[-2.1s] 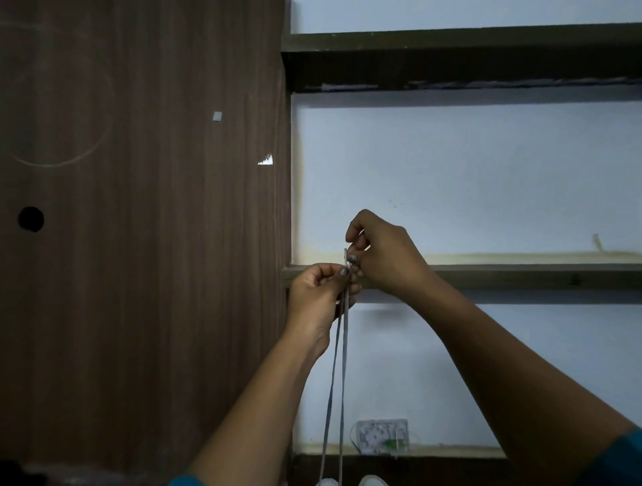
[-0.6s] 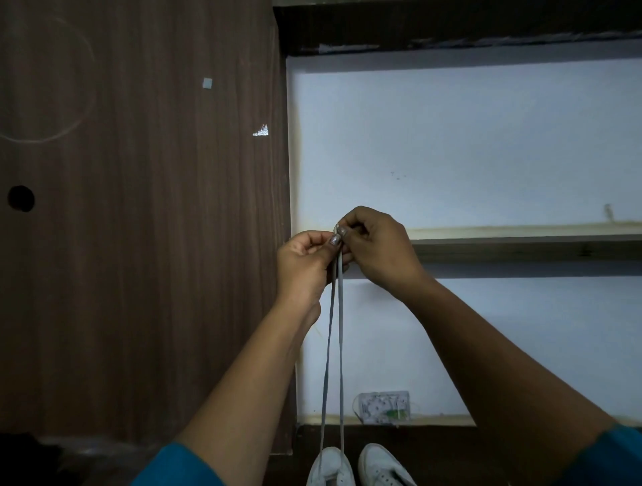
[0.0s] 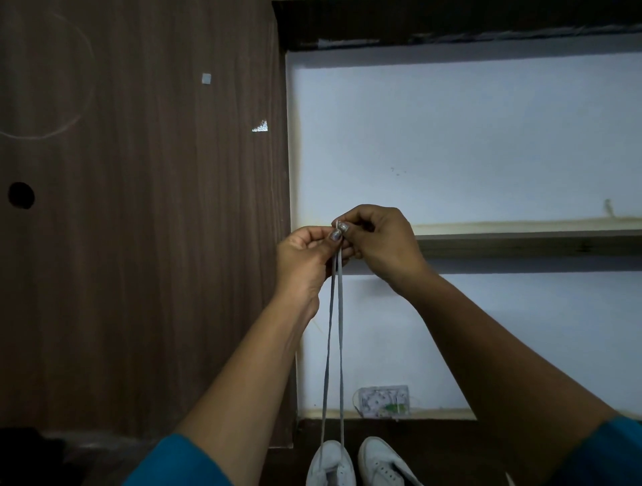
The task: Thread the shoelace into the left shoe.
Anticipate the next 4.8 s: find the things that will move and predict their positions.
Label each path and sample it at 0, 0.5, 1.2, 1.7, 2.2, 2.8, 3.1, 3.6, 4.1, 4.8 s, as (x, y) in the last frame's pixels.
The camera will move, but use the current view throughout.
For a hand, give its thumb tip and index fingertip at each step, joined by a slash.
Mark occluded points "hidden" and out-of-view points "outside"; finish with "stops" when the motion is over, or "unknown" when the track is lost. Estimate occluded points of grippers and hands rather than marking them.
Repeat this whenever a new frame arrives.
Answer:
white shoelace: (340, 311) (343, 314) (346, 346) (343, 420) (337, 451) (338, 434) (346, 378) (347, 328) (341, 322) outside
left hand: (342, 233)/(341, 233) (343, 231)/(341, 230) (341, 277)/(345, 275) (330, 373)/(332, 372) (338, 431)/(340, 431) (336, 409)/(338, 409) (335, 328)/(337, 329) (342, 249)/(345, 247) (338, 239)/(339, 239) (308, 388)/(311, 392)
right hand: (342, 225)/(335, 228) (346, 219)/(337, 224) (348, 270)/(335, 270) (345, 404)/(339, 410) (346, 455)/(352, 460) (344, 429)/(344, 435) (339, 333)/(337, 334) (347, 251)/(345, 254) (342, 242)/(341, 245) (348, 396)/(339, 388)

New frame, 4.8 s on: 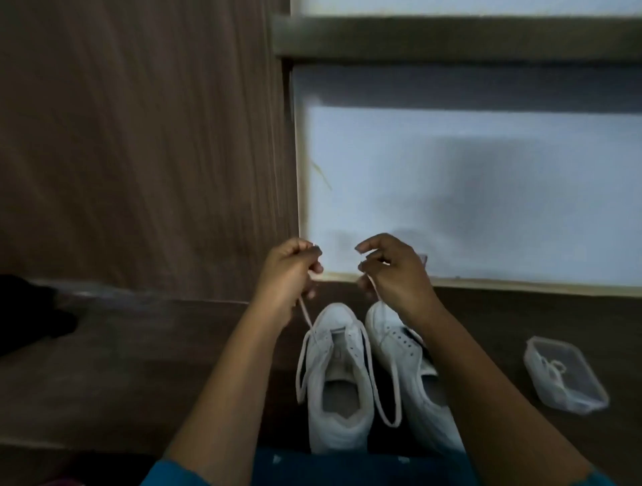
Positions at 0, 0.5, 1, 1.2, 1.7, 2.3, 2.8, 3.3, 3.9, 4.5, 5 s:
white shoelace: (393, 376) (294, 379) (293, 381) (293, 382) (297, 392) (298, 391) (295, 385) (295, 383) (298, 376) (304, 354) (300, 371)
left hand: (315, 252)/(319, 257) (327, 335)/(328, 329) (321, 340)/(323, 333) (321, 342)/(322, 333) (328, 338)/(328, 332) (325, 336)/(326, 335) (321, 339)/(319, 336) (325, 332)/(321, 337) (325, 310)/(332, 311) (320, 266)/(329, 278) (327, 338)/(329, 334)
right hand: (367, 263)/(356, 254) (336, 317)/(324, 310) (332, 326)/(335, 324) (336, 336)/(337, 337) (336, 337)/(333, 337) (337, 335)/(334, 340) (335, 338)/(331, 340) (329, 334)/(327, 333) (339, 319)/(333, 318) (336, 327)/(333, 317) (328, 324)/(344, 347)

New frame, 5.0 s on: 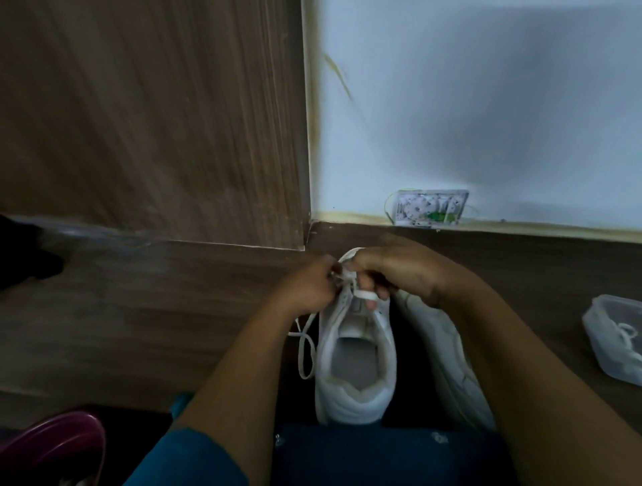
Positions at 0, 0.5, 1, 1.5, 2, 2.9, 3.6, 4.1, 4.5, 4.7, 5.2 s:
white shoelace: (306, 326) (341, 278) (344, 239) (359, 287) (361, 279) (361, 289) (359, 284) (351, 285) (352, 287) (353, 283) (357, 273)
left hand: (340, 286)/(343, 282) (340, 220)/(337, 240) (331, 181)/(345, 154) (358, 289)/(351, 287) (349, 299)/(334, 306) (357, 294)/(367, 289) (349, 271)/(363, 275) (349, 262)/(353, 271) (345, 263)/(357, 272) (353, 257)/(360, 260) (358, 232)/(367, 239)
right hand: (342, 272)/(364, 303) (332, 362)/(357, 378) (357, 252)/(361, 266) (390, 231)/(378, 257) (398, 265)/(389, 265) (380, 271)/(388, 280) (372, 300)/(372, 283) (357, 266)/(383, 274) (385, 228)/(398, 206) (374, 285)/(368, 283) (365, 239)/(367, 225)

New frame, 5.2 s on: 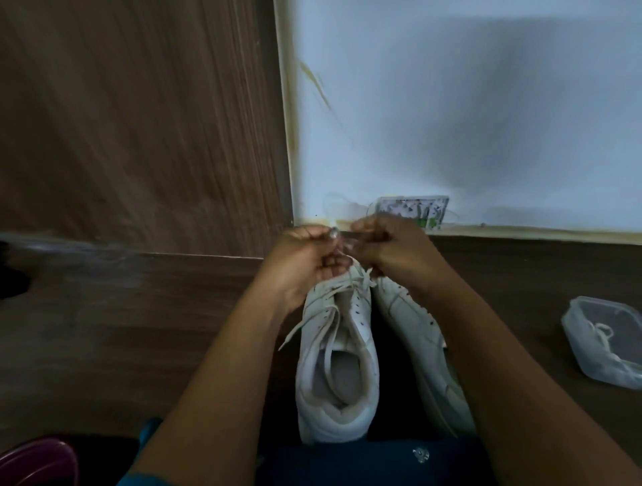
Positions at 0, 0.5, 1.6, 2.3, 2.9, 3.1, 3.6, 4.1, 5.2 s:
white shoelace: (338, 284) (346, 247) (329, 292) (328, 280) (323, 231) (310, 234) (339, 284) (351, 287) (351, 281)
left hand: (339, 241)/(347, 249) (356, 268)/(365, 280) (330, 291)/(331, 282) (315, 248)/(319, 230) (290, 199)/(299, 194) (238, 159)/(264, 183) (347, 271)/(339, 268) (338, 290)/(354, 285) (353, 284)/(353, 275)
right hand: (345, 249)/(347, 234) (360, 206)/(357, 198) (352, 293)/(348, 285) (356, 260)/(363, 266) (332, 254)/(331, 255) (338, 260)/(343, 270) (345, 299)/(355, 300) (367, 306)/(368, 304) (365, 293)/(363, 290)

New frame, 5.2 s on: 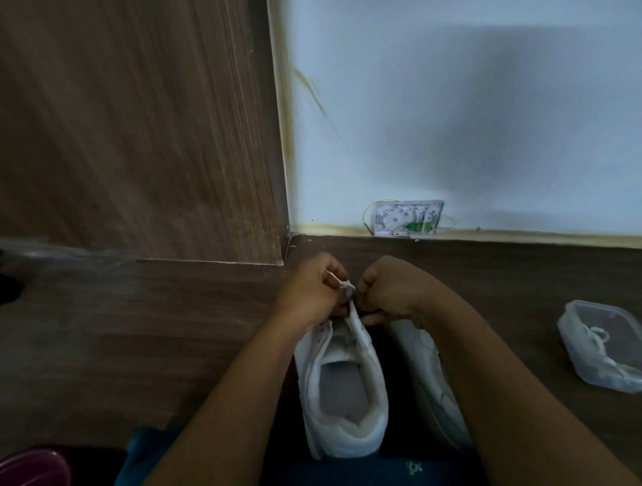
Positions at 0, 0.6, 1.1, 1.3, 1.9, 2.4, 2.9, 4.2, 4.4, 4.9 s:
white shoelace: (346, 287) (340, 276) (338, 254) (348, 278) (338, 282) (337, 274) (339, 247) (336, 307) (326, 307) (316, 304)
white left sneaker: (341, 365) (340, 363) (340, 360) (340, 360) (346, 349) (339, 364) stops
left hand: (348, 290)/(348, 281) (337, 239)/(341, 246) (315, 217)/(328, 221) (329, 254)/(343, 240) (322, 291)/(328, 298) (341, 240)/(342, 268) (310, 224)/(310, 251) (324, 320)/(315, 320) (308, 315)/(312, 309) (307, 320)/(313, 311)
right hand: (361, 299)/(359, 296) (351, 286)/(345, 283) (338, 280)/(349, 291) (368, 227)/(361, 239) (359, 295)/(354, 297) (317, 284)/(329, 291) (362, 232)/(368, 248) (341, 294)/(334, 304) (329, 306)/(324, 307) (323, 305)/(320, 306)

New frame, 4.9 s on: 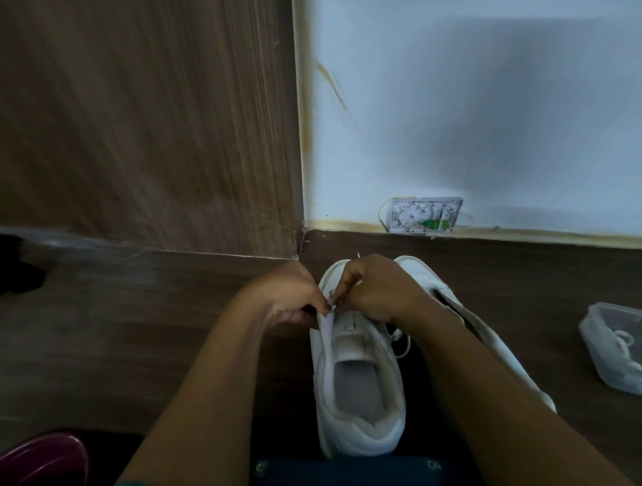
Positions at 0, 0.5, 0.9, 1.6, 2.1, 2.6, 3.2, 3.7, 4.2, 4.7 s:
white shoelace: (334, 299) (346, 294) (331, 266) (330, 240) (349, 288) (354, 284) (348, 232) (331, 282) (337, 264) (337, 265)
left hand: (325, 315)/(331, 306) (320, 314)/(331, 310) (315, 241)/(327, 243) (287, 205)/(299, 205) (338, 283)/(339, 290) (357, 270)/(359, 278) (343, 244)/(348, 256) (326, 307)/(321, 285) (314, 311)/(313, 276) (320, 314)/(315, 281)
right hand: (341, 301)/(339, 301) (340, 302)/(335, 301) (330, 293)/(327, 287) (327, 259)/(328, 270) (371, 287)/(381, 294) (353, 248)/(350, 240) (404, 201)/(394, 197) (348, 313)/(347, 307) (344, 320)/(342, 314) (341, 319)/(336, 310)

